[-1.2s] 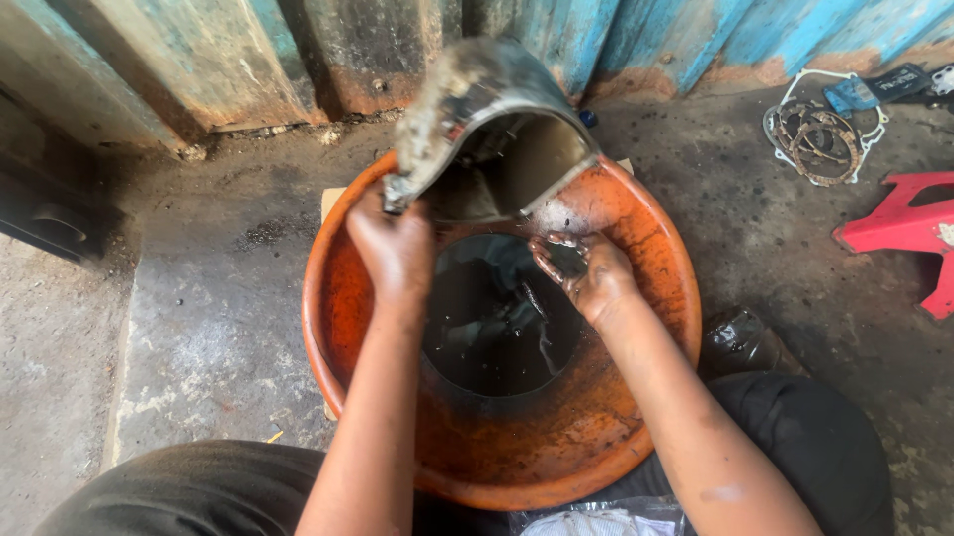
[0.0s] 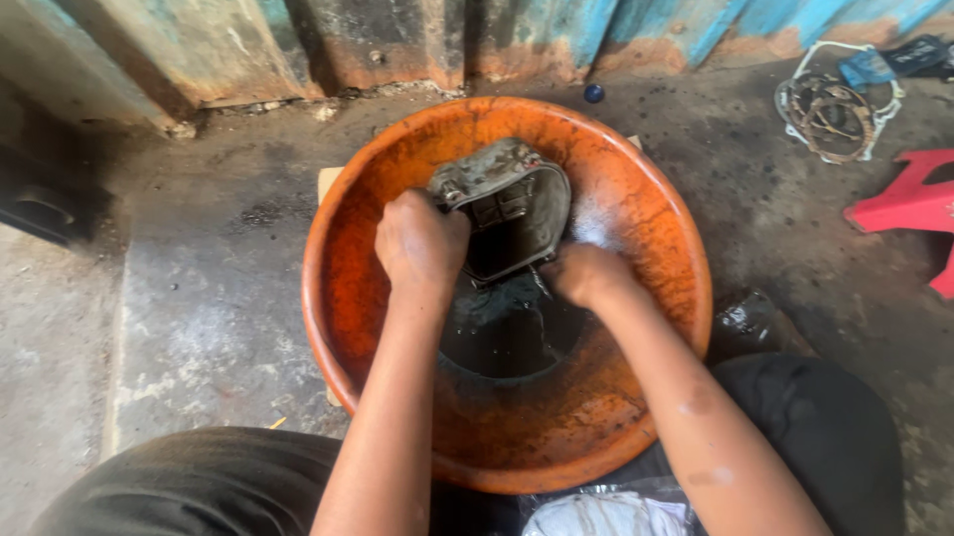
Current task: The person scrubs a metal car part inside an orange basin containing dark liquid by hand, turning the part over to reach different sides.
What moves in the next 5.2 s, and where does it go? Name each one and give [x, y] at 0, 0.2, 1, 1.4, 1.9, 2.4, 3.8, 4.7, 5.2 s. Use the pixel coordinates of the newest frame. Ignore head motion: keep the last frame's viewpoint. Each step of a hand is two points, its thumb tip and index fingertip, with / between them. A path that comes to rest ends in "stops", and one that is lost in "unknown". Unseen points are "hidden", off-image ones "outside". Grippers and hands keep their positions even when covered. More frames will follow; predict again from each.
grimy metal engine cover: [502, 208] [497, 206] [466, 162] [469, 175] [487, 195] [503, 200] [503, 198] [506, 203] [510, 220]
left hand: [447, 216]/[431, 218] [435, 214]/[420, 221] [398, 194]/[376, 176] [411, 200]/[393, 194] [430, 208]/[417, 189] [448, 213]/[433, 176] [448, 213]/[428, 199] [455, 217]/[434, 199] [454, 222]/[435, 203]
right hand: [545, 268]/[560, 254] [529, 281]/[545, 252] [556, 287]/[550, 272] [539, 327]/[515, 303] [539, 277]/[552, 288] [489, 283]/[486, 293] [517, 254]/[512, 255] [498, 280]/[490, 282] [554, 319]/[558, 307]

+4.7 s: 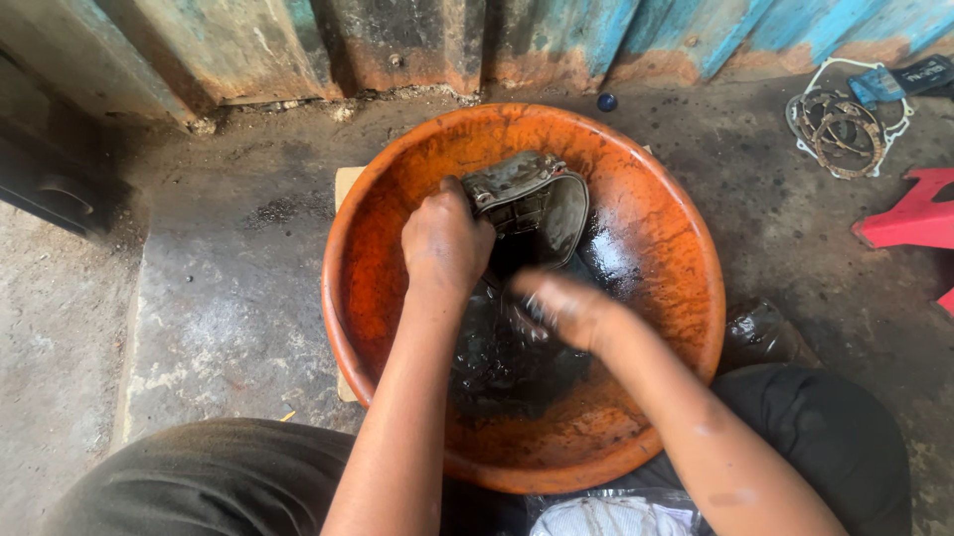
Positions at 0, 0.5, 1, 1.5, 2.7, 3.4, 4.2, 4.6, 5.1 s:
left hand: [474, 223]/[454, 204] [473, 227]/[454, 208] [474, 223]/[454, 201] [477, 220]/[459, 203] [481, 218]/[462, 198] [483, 223]/[460, 201] stops
right hand: [513, 286]/[504, 288] [567, 326]/[570, 314] [494, 314]/[485, 327] [554, 238]/[528, 235] [525, 271]/[504, 272] [565, 302]/[572, 313] [578, 231]/[557, 229] [572, 252]/[566, 266] [489, 384]/[483, 377]

